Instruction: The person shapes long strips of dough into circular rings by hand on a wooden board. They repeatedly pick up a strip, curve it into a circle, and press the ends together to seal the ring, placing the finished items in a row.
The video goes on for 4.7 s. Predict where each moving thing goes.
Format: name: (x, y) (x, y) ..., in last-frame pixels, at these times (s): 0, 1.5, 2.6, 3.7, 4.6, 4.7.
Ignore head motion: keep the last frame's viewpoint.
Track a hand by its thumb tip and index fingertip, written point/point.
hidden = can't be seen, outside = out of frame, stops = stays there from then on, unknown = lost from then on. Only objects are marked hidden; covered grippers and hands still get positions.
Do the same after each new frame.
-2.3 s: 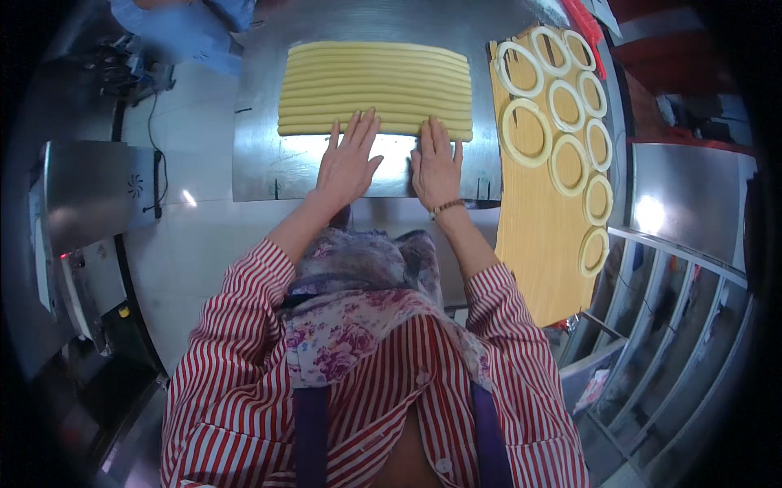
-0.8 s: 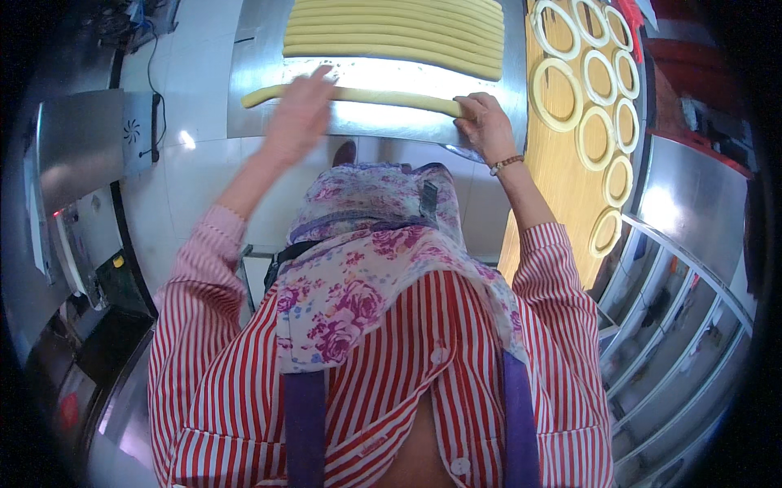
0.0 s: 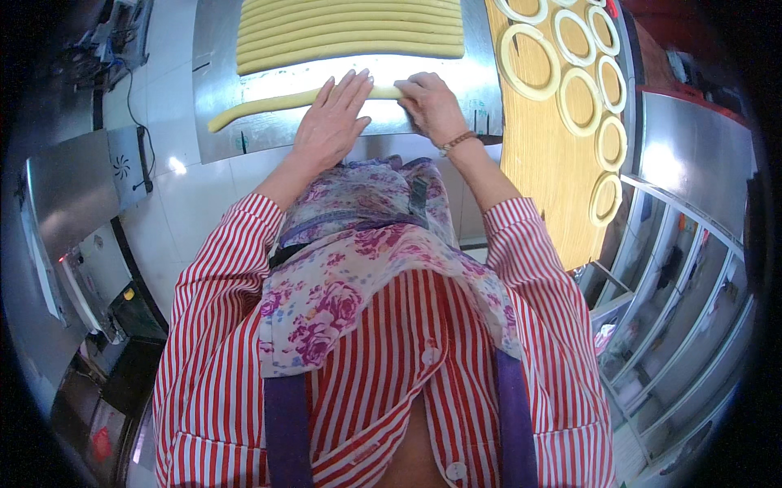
long yellow dough strip: (315, 98) (345, 88) (602, 167) stops
left hand: (366, 119)/(369, 80) (267, 109)/(263, 92) (592, 160)/(600, 151) (582, 149)/(588, 163) (602, 151)/(612, 149) (599, 156)/(609, 153)
right hand: (401, 101)/(398, 86) (383, 97)/(384, 80) (582, 209)/(590, 213) (601, 184)/(603, 194) stops

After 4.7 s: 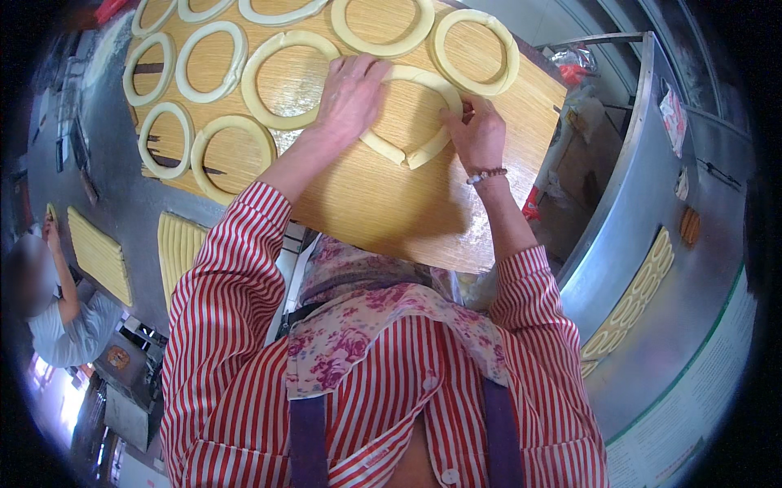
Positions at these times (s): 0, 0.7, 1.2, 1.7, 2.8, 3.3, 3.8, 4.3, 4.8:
long yellow dough strip: (409, 73) (400, 78) (397, 80) (385, 81) (402, 88) (400, 83) (402, 86) (422, 91) (428, 94)
left hand: (385, 93)/(389, 64) (382, 159)/(389, 144) (385, 152)/(386, 140) (393, 158)/(392, 145) (395, 148)/(391, 140) (393, 152)/(393, 141) (382, 148)/(390, 131) (388, 162)/(390, 148) (396, 154)/(393, 144)
right hand: (442, 113)/(459, 98) (404, 164)/(407, 147) (398, 163)/(401, 148) (408, 156)/(410, 139) (410, 145)/(414, 140) (408, 150)/(411, 139) (394, 150)/(403, 143) (415, 166)/(412, 153) (412, 149)/(411, 141)

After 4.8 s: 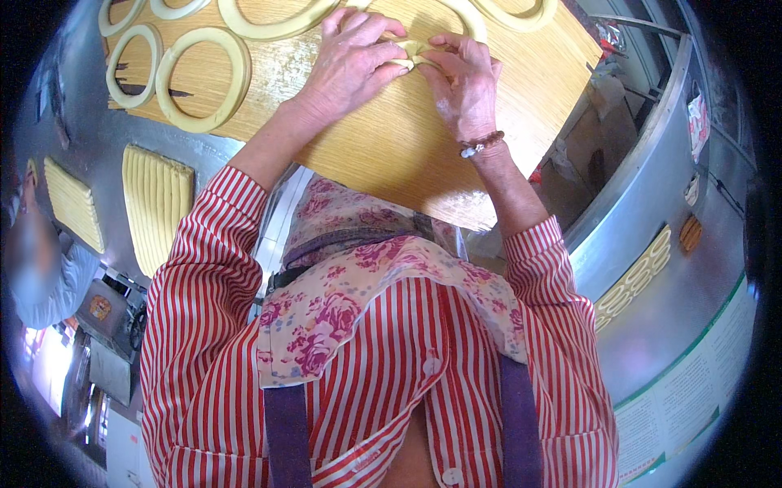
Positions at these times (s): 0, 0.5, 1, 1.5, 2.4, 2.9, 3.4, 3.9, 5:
long yellow dough strip: (452, 2) outside outside outside outside outside outside outside outside
left hand: (402, 69)/(399, 56) (401, 68)/(402, 59) (389, 65)/(403, 47) (380, 61)/(418, 28) (402, 78)/(417, 41) outside (350, 17)/outside (450, 6)/outside (389, 18)/outside
right hand: (423, 68)/(424, 57) (420, 78)/(420, 61) (409, 73)/(413, 59) (408, 80)/(408, 68) (476, 39)/(499, 36) (470, 29)/(460, 30) (496, 60)/(494, 35) (464, 25)/(485, 3) (463, 10)/outside

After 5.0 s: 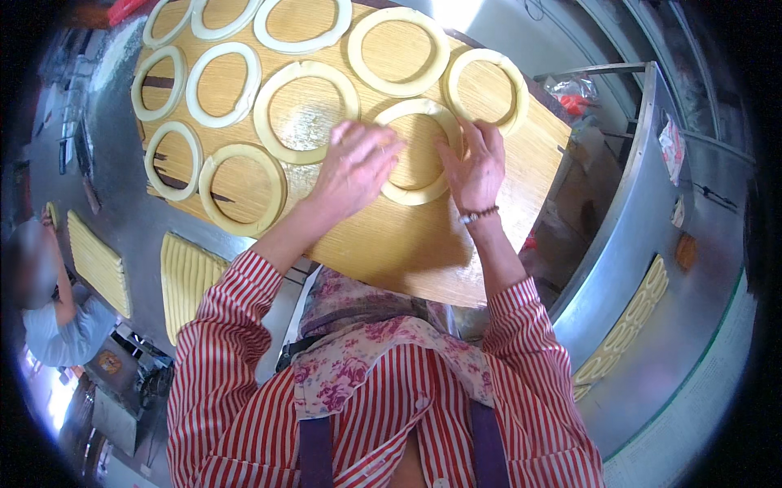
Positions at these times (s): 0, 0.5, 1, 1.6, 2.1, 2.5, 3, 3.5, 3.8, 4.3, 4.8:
long yellow dough strip: (417, 106) (408, 119) (407, 133) (423, 118) (417, 133) (414, 126) (399, 133) stops
long yellow dough strip: (233, 296) (233, 296) (233, 296) (233, 296) (233, 296) (233, 296) (233, 296) (241, 301) (247, 303) (256, 310) (257, 307)
left hand: (393, 161)/(398, 144) (376, 214)/(383, 194) (303, 335)/(296, 324) (269, 337)/(257, 325) (280, 336)/(270, 325) (295, 342)/(285, 333) (247, 356)/(229, 351) (247, 346)/(224, 337) (254, 352)/(232, 341) (247, 363)/(227, 361) (245, 370)/(236, 368)
right hand: (445, 142)/(460, 120) (409, 218)/(416, 190) (437, 192)/(462, 166) (425, 205)/(473, 176) (424, 205)/(454, 171) (372, 177)/(387, 137) (324, 245)/(316, 215) (258, 332)/(232, 320) (264, 334)/(240, 327) (254, 333)/(232, 329) (244, 331)/(235, 330)

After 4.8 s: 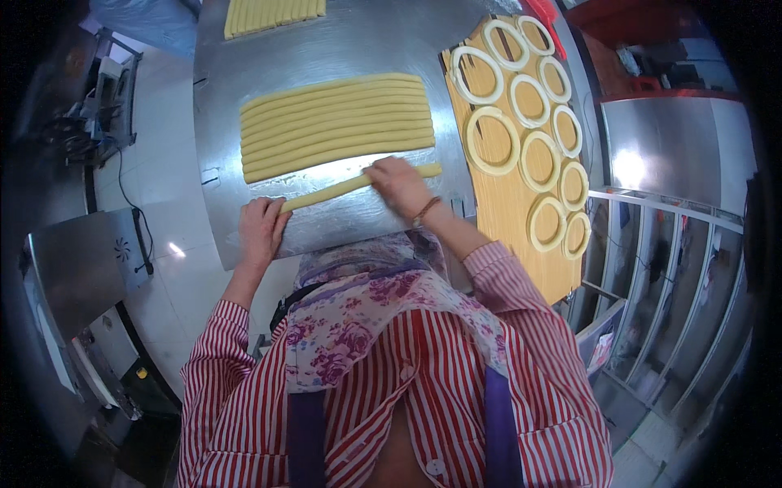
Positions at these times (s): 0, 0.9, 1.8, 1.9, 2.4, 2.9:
long yellow dough strip: (342, 188) (340, 190) (468, 186) (499, 165) (515, 189) (503, 176)
left hand: (289, 215)/(283, 201) (352, 194)/(358, 179) (429, 145)/(436, 136) (478, 151)/(483, 141) (503, 194)/(496, 182) (496, 172)/(495, 161)
right hand: (375, 183)/(367, 173) (447, 197)/(439, 180) (518, 229)/(523, 218) (529, 239)/(534, 235) (513, 237)/(517, 242) (516, 215)/(525, 217)

